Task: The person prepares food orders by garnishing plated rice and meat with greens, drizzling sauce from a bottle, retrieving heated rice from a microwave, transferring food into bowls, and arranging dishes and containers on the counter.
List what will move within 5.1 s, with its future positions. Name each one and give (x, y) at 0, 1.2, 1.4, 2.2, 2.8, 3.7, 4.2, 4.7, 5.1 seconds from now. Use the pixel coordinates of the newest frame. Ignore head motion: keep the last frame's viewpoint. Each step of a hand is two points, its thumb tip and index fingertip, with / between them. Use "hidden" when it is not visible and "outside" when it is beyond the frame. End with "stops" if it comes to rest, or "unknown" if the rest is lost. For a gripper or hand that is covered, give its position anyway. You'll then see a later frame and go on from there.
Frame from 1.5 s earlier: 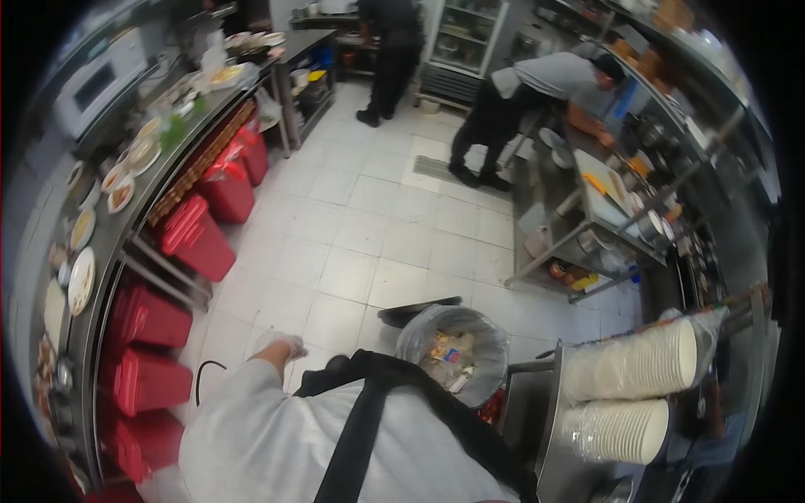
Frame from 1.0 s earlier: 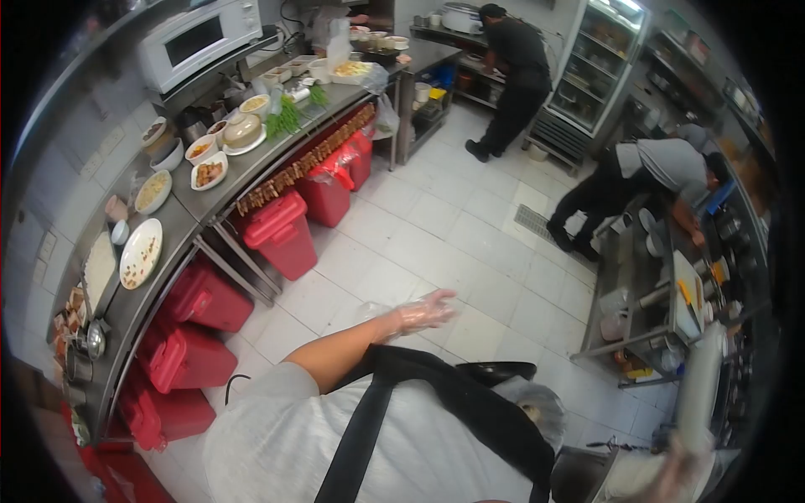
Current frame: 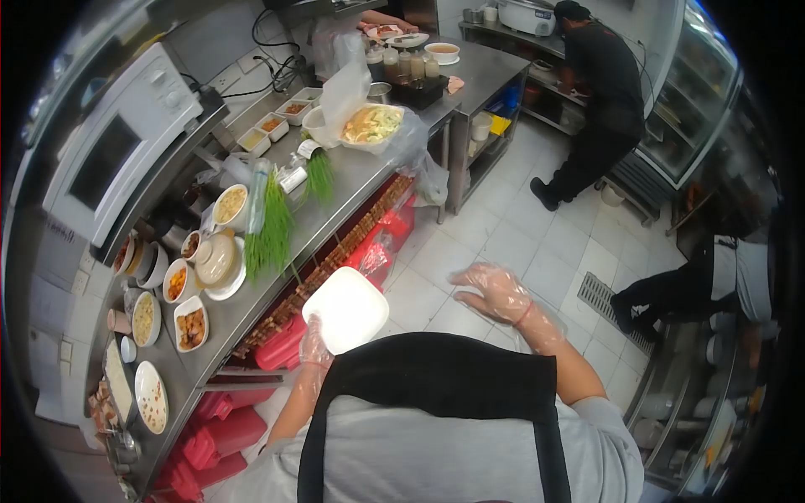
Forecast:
white square bowl: (346, 309) (487, 86) (475, 67) (450, 39) (451, 40) (466, 74) (464, 58) (487, 47) (488, 47)
left hand: (315, 312)/(331, 310) (469, 77)/(475, 86) (461, 60)/(463, 66) (447, 29)/(444, 37) (449, 28)/(445, 38) (470, 62)/(463, 74) (463, 51)/(456, 57) (479, 42)/(478, 47) (480, 42)/(480, 46)
right hand: (462, 296)/(460, 280) (573, 127)/(575, 128) (528, 58)/(527, 56) (484, 18)/(490, 18) (482, 20)/(483, 17) (492, 30)/(489, 36) (522, 69)/(522, 71) (545, 131)/(545, 133) (545, 132)/(543, 135)

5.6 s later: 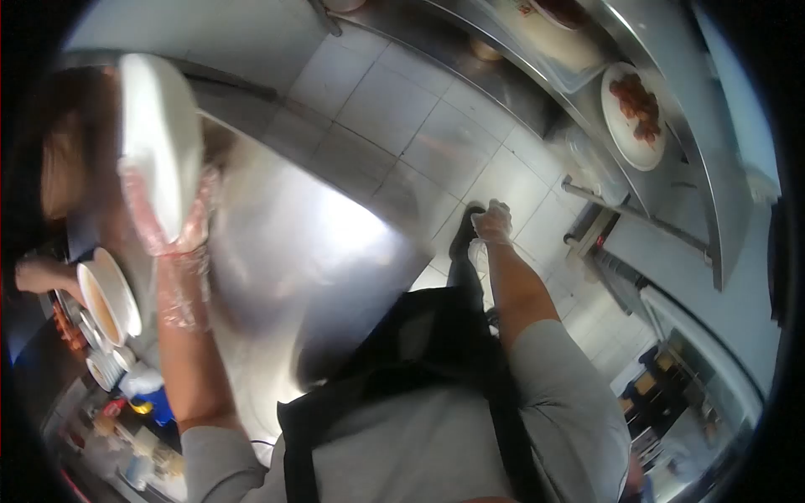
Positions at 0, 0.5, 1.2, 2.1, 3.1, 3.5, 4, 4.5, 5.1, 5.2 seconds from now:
white square bowl: (161, 141) hidden hidden (366, 434) outside outside outside outside outside outside
translucent plastic rice paddle: hidden hidden (465, 139) hidden hidden hidden outside outside outside outside
left hand: (132, 173)/(157, 141) (176, 206)/(193, 182) (214, 228)/(221, 218) (346, 471)/(351, 436) outside outside outside outside outside outside
right hand: (478, 215)/(486, 210) (480, 172)/(489, 160) (467, 153)/(470, 153) (585, 204)/(579, 199) (213, 430)/(207, 425) (198, 446)/(195, 421) outside outside outside outside

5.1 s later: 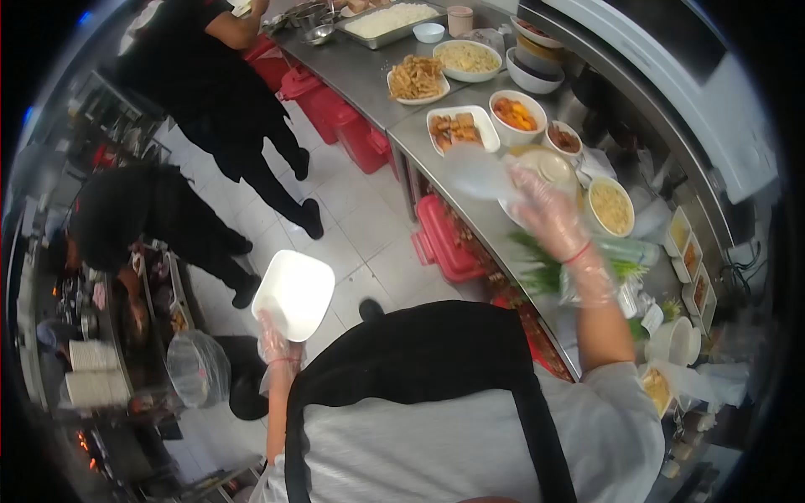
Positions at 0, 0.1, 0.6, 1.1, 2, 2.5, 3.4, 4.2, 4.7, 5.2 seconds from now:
white square bowl: (293, 294) (272, 265) (285, 93) (351, 41) (432, 32) (432, 32) (419, 21) (429, 23) (421, 27) (424, 28)
translucent plastic rice paddle: (487, 177) (490, 120) (486, 49) (487, 57) (459, 50) (456, 47) (457, 39) outside (471, 31) (461, 48)
left hand: (260, 310)/(276, 302) (241, 277)/(256, 272) (257, 88)/(271, 93) (328, 31)/(339, 37) (412, 19)/(423, 29) (414, 18)/(425, 28) (407, 4)/(415, 12) (410, 9)/(423, 19) (398, 18)/(413, 25) (403, 17)/(416, 27)
right hand: (519, 207)/(513, 167) (526, 150)/(517, 122) (496, 46)/(500, 47) (497, 57)/(500, 60) (460, 51)/(468, 53) (455, 47)/(464, 50) (455, 45)/(465, 47) (436, 6)/(437, 1) (480, 39)/(480, 35) (460, 49)/(468, 51)

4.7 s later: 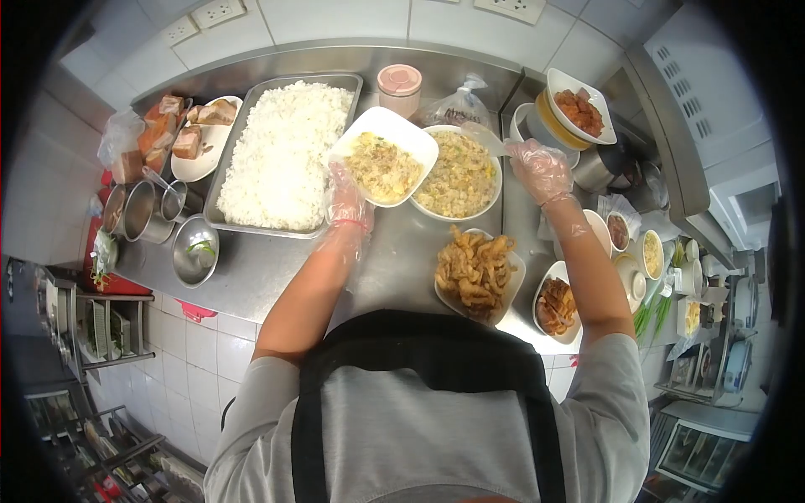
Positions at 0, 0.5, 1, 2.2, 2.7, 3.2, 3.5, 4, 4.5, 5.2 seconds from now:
white square bowl: (384, 156) (394, 158) (384, 151) (411, 153) (387, 162) (392, 161) (393, 162) (379, 150) (434, 154) (429, 159)
translucent plastic rice paddle: (488, 141) (481, 175) (485, 189) (441, 148) (481, 141) (485, 154) (467, 170) (479, 177) (459, 145) (461, 136)
left hand: (335, 160)/(355, 153) (347, 157)/(364, 155) (338, 150)/(350, 144) (363, 147)/(391, 141) (337, 164)/(359, 152) (342, 163)/(364, 154) (345, 164)/(366, 156) (329, 147)/(350, 140) (389, 136)/(412, 133) (380, 142)/(406, 139)
right hand: (520, 160)/(511, 148) (492, 185)/(491, 174) (497, 193)/(500, 182) (485, 170)/(476, 159) (511, 153)/(516, 153) (502, 161)/(500, 151) (477, 183)/(475, 174) (502, 181)/(503, 176) (485, 154)/(487, 143) (513, 149)/(508, 142)

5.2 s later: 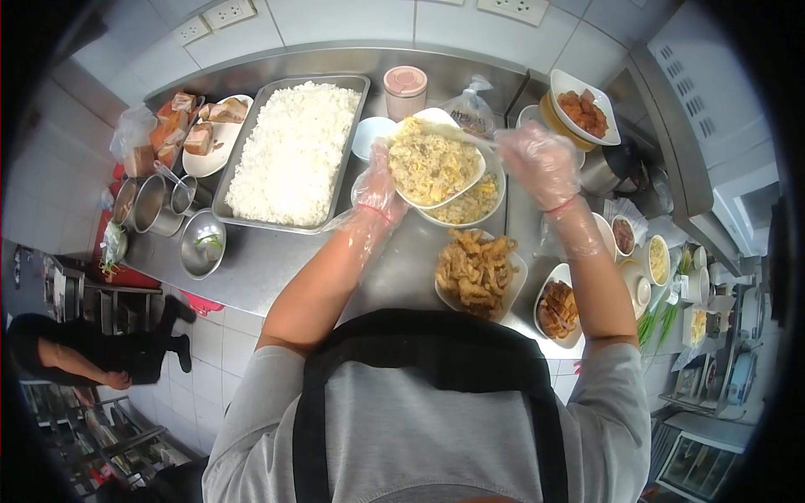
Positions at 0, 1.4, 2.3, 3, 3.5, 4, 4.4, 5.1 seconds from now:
white square bowl: (430, 158) (370, 160) (433, 164) (431, 162) (424, 158) (420, 160) (416, 170) (418, 196)
translucent plastic rice paddle: (460, 135) (478, 169) (461, 121) (448, 135) (458, 134) (451, 160) (461, 158) (446, 170)
left hand: (382, 141)/(409, 139) (318, 159)/(342, 146) (380, 144)/(401, 140) (375, 144)/(398, 141) (371, 147)/(395, 139) (366, 150)/(399, 143) (363, 161)/(401, 148) (362, 186)/(384, 170)
right hand: (512, 148)/(506, 140) (494, 168)/(491, 167) (499, 137)/(497, 121) (505, 150)/(493, 139) (502, 159)/(491, 142) (504, 168)/(499, 160) (521, 187)/(509, 173) (498, 168)/(480, 160)

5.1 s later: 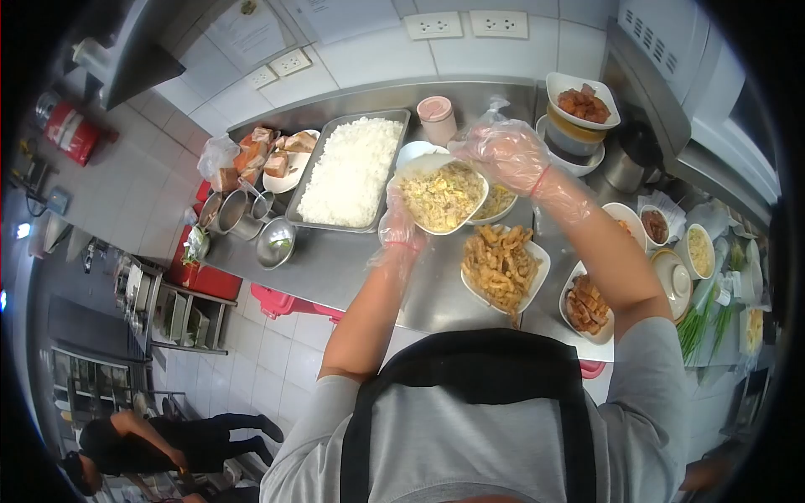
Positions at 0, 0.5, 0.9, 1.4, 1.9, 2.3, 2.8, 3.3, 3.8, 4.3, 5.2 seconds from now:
white square bowl: (440, 195) (411, 196) (452, 189) (639, 366) (577, 395) (540, 335) (561, 375) (625, 425) (640, 420) (691, 376) hidden
translucent plastic rice paddle: (440, 161) (493, 165) (503, 173) (516, 182) (516, 182) (516, 182) (516, 182) (516, 182) (516, 182) (516, 182) hidden
left hand: (392, 187)/(412, 176) (365, 193)/(395, 180) (401, 164)/(443, 160) (622, 323)/(643, 334) (552, 359)/(572, 359) (493, 326)/(531, 304) (530, 402)/(546, 357) (609, 452)/(615, 417) (623, 445)/(628, 411) (686, 369)/(686, 359) unknown
right hand: (479, 153)/(464, 149) (521, 171)/(512, 166) (533, 175)/(529, 166) (713, 407)/(729, 362) (608, 429)/(595, 397) unknown

